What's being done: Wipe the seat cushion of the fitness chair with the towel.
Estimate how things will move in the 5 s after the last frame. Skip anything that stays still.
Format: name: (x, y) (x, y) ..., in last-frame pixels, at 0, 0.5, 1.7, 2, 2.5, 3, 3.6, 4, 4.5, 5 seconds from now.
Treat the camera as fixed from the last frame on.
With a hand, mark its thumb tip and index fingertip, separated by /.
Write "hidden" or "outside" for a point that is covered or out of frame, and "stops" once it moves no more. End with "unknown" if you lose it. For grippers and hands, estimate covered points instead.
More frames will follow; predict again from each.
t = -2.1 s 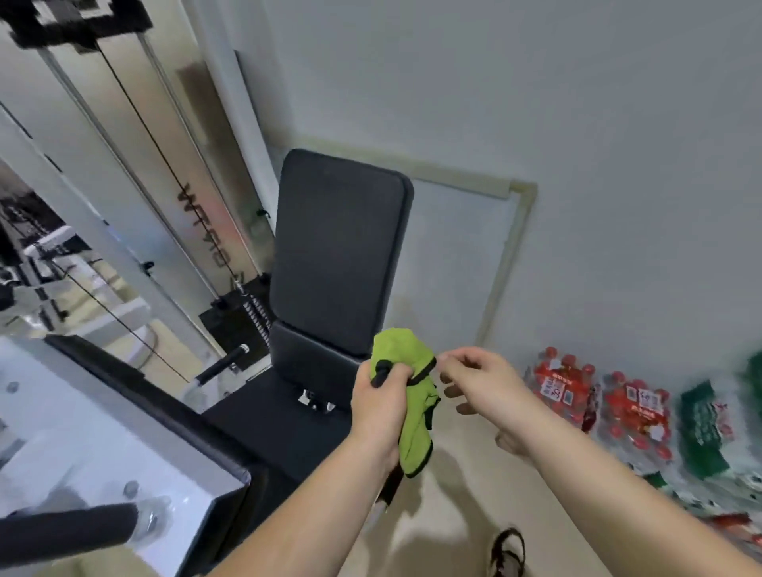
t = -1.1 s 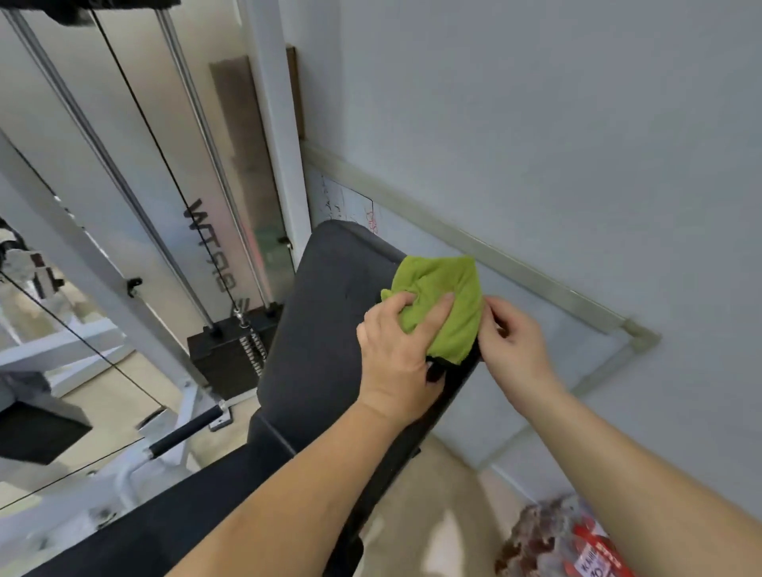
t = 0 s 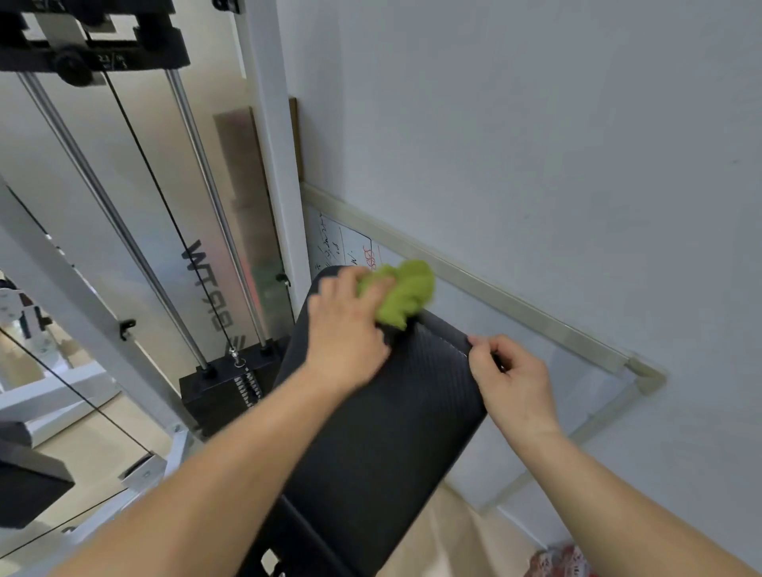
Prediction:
green towel with black trim: (401, 294) (412, 298) (342, 352) (363, 331) (287, 453) (269, 415) (275, 449) (389, 397) (342, 453) (415, 575)
left hand: (368, 332)/(383, 278) (433, 347)/(441, 318) (383, 377)/(346, 345) (411, 361)/(373, 339) (314, 462)/(297, 465) (293, 437)/(267, 421) (308, 462)/(285, 463) (426, 420)/(399, 393) (374, 463)/(351, 456) (376, 553)/(349, 561)
right hand: (477, 343)/(467, 357) (491, 341)/(474, 351) (393, 305)/(396, 278) (375, 287)/(376, 300) (371, 314)/(383, 292) (348, 396)/(361, 396) (402, 450)/(414, 457) (470, 398)/(468, 345) (474, 395)/(472, 346) (492, 472)/(499, 423)

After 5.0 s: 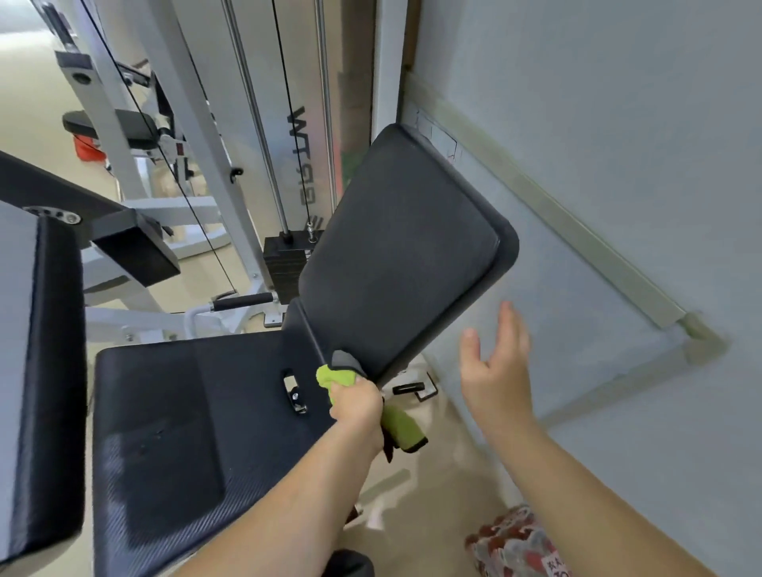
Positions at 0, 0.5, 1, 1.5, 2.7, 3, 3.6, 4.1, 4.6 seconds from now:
green towel with black trim: (383, 410) (490, 369) (460, 341) (387, 380) (301, 185) (366, 154) (338, 185) (309, 240) (335, 395)
left hand: (358, 378)/(337, 380) (417, 342)/(439, 331) (338, 357)/(351, 349) (329, 365)/(340, 359) (307, 164)/(304, 157) (364, 160)/(373, 141) (342, 179)/(351, 193) (319, 271)/(310, 253) (336, 402)/(333, 390)
right hand: (469, 329)/(498, 302) (530, 331)/(521, 333) (456, 342)/(459, 348) (439, 345)/(432, 342) (361, 144)/(373, 111) (374, 151)/(402, 128) (355, 173)/(404, 124) (354, 197)/(369, 161) (342, 288)/(347, 290)

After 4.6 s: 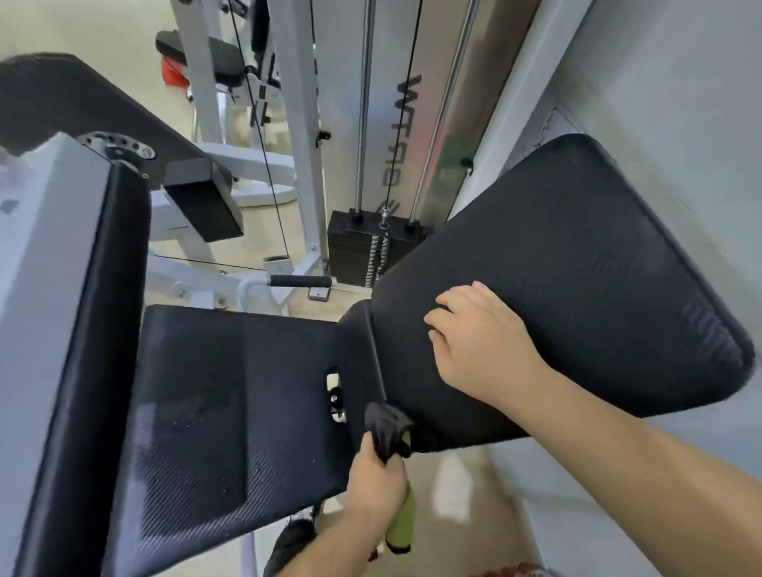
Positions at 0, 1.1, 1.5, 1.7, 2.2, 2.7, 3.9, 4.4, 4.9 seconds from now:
green towel with black trim: (393, 446) (345, 409) (331, 328) (327, 401) (333, 382) (335, 332) (392, 485) (307, 447) (323, 457)
left hand: (394, 457)/(391, 438) (367, 416)/(370, 426) (340, 333)/(342, 342) (339, 407)/(343, 418) (346, 394)/(348, 402) (354, 298)/(365, 297) (395, 508)/(399, 516) (307, 487)/(305, 431) (305, 489)/(312, 463)
right hand: (442, 336)/(443, 336) (357, 335)/(367, 314) (352, 336)/(363, 309) (350, 339)/(367, 311) (349, 341)/(369, 317) (356, 314)/(360, 313) (367, 412)/(349, 403) (368, 451)/(372, 453) (363, 455)/(369, 458)

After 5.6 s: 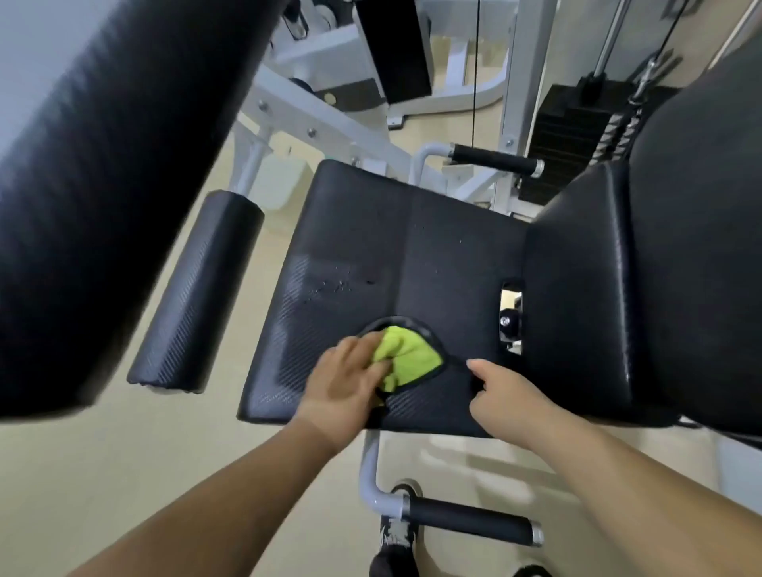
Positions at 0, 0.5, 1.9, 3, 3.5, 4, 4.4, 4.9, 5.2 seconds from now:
green towel with black trim: (402, 356) (352, 243) (357, 233) (291, 215) (362, 157) (503, 196) (330, 237) (352, 323) (348, 305)
left hand: (371, 392)/(382, 371) (366, 280)/(361, 265) (378, 274)/(353, 240) (323, 234)/(299, 225) (396, 189)/(383, 171) (489, 211)/(498, 203) (334, 279)/(328, 251) (321, 350)/(325, 335) (387, 358)/(363, 332)
right hand: (480, 401)/(467, 358) (519, 232)/(514, 228) (526, 212)/(523, 214) (517, 205)/(524, 210) (511, 208)/(521, 211) (535, 196)/(530, 194) (496, 220)/(493, 220) (470, 391)/(468, 368) (487, 423)/(471, 377)

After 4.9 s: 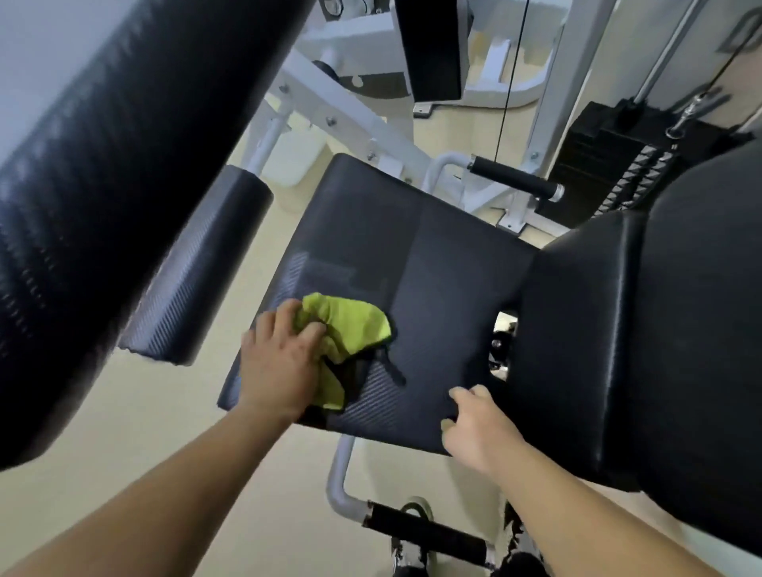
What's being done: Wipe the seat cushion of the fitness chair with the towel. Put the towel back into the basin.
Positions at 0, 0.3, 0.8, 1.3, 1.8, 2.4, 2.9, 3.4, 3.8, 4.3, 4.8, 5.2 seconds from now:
green towel with black trim: (342, 333) (340, 315) outside outside outside (161, 340) (254, 335) (269, 276) (304, 196) (275, 265) (112, 417) outside
left hand: (307, 356)/(313, 341) (371, 373)/(352, 344) outside/(454, 518) outside outside (141, 373)/(175, 320) (238, 332)/(250, 334) (255, 276)/(267, 272) (289, 219)/(308, 182) (260, 289)/(282, 260) (81, 439)/(138, 423) outside
right hand: (447, 420)/(450, 394) (459, 454)/(451, 403) outside outside outside (117, 449)/(123, 435) (224, 357)/(234, 350) (242, 295)/(271, 316) (247, 290)/(282, 310) (211, 405)/(247, 399) (93, 443)/(89, 445) outside

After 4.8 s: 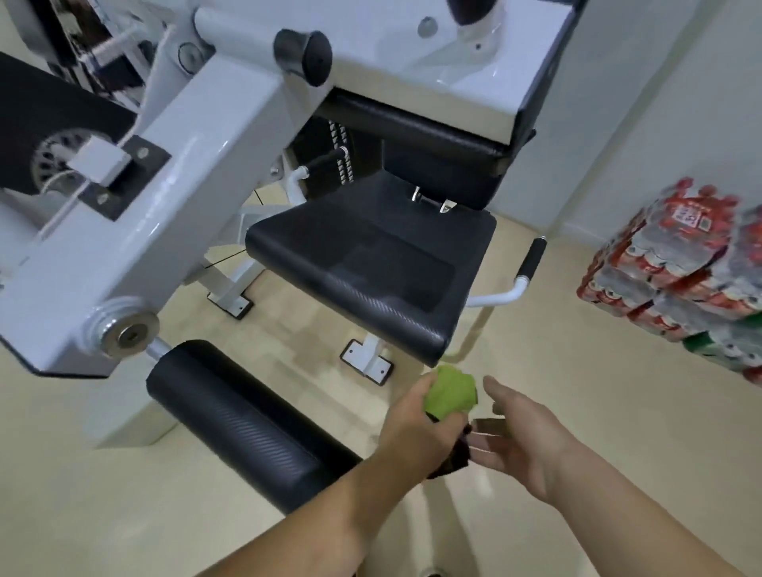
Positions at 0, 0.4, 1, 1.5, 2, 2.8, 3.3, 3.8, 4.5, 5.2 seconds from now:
green towel with black trim: (450, 402) (384, 500) outside outside outside outside outside outside (69, 392) (114, 389)
left hand: (470, 418)/(457, 384) (393, 522)/(368, 469) outside outside outside outside outside outside (54, 364)/(63, 369) (109, 362)/(101, 357)
right hand: (479, 384)/(476, 411) (396, 449)/(367, 461) outside outside outside outside outside (9, 380)/outside (63, 434)/(66, 433) (127, 399)/(136, 410)

